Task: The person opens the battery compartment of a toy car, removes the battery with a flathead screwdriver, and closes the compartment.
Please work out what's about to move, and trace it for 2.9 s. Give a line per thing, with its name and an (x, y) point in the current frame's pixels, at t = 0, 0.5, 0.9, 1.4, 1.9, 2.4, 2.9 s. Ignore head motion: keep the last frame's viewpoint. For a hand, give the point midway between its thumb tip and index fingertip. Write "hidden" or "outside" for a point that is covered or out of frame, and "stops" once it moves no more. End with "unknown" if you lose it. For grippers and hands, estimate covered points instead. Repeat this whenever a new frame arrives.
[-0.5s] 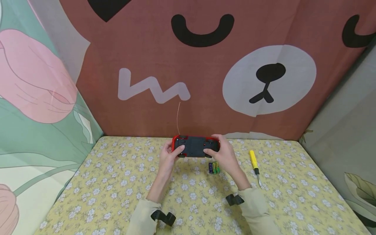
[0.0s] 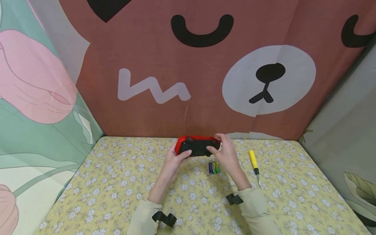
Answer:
red toy car: (197, 146) (197, 147) (202, 147) (197, 147) (195, 154) (193, 162) (191, 164)
left hand: (191, 145) (198, 148) (201, 152) (190, 143) (191, 151) (190, 158) (190, 161)
right hand: (212, 141) (209, 141) (211, 139) (208, 141) (202, 148) (199, 157) (199, 160)

